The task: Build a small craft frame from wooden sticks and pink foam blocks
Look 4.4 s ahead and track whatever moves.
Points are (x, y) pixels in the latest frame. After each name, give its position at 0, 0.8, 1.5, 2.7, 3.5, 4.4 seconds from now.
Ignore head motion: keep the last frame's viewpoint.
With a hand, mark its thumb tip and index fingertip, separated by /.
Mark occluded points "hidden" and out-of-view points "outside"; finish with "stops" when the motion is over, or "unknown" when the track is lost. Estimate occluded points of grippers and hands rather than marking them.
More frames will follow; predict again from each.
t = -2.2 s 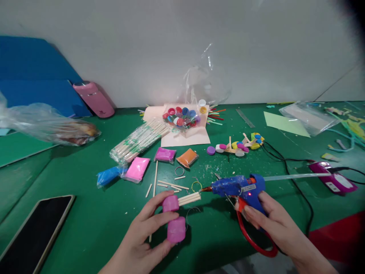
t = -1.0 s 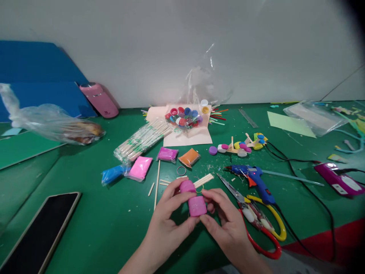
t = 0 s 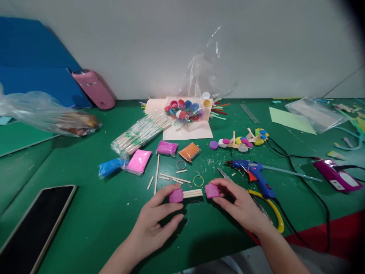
pink foam block: (212, 191) (206, 192) (203, 193) (202, 193) (202, 193) hidden
left hand: (178, 212)/(186, 210) (174, 212)/(185, 204) (174, 212)/(184, 203) (172, 213)/(180, 208) (172, 212)/(182, 206) (174, 204)/(177, 183)
right hand: (216, 197)/(211, 185) (212, 198)/(206, 190) (209, 198)/(201, 190) (208, 198)/(201, 188) (208, 198)/(200, 191) unknown

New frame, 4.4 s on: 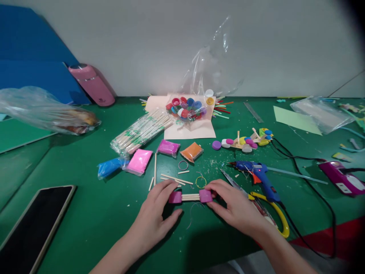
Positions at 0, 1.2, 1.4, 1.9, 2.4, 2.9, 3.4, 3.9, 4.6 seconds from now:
left hand: (177, 207)/(180, 185) (190, 200)/(195, 198) (191, 199)/(195, 198) (190, 199)/(194, 199) (190, 199)/(194, 199) (190, 199)/(194, 199) (189, 200)/(195, 195) (189, 198)/(193, 201) (189, 198)/(193, 201)

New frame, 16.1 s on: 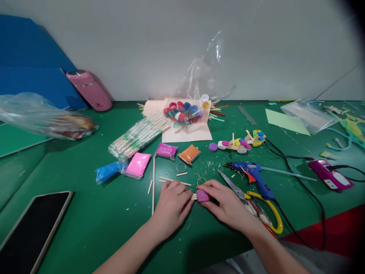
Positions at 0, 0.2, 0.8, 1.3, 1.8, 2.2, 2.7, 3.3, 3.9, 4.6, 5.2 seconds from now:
right hand: (204, 200)/(196, 192) (204, 200)/(196, 192) (205, 201)/(195, 192) (204, 201)/(194, 191) (204, 201)/(195, 192) (204, 201)/(195, 192) (204, 201)/(195, 192) (204, 201)/(195, 193) (204, 200)/(195, 193) (205, 201)/(195, 192) (205, 203)/(196, 184)

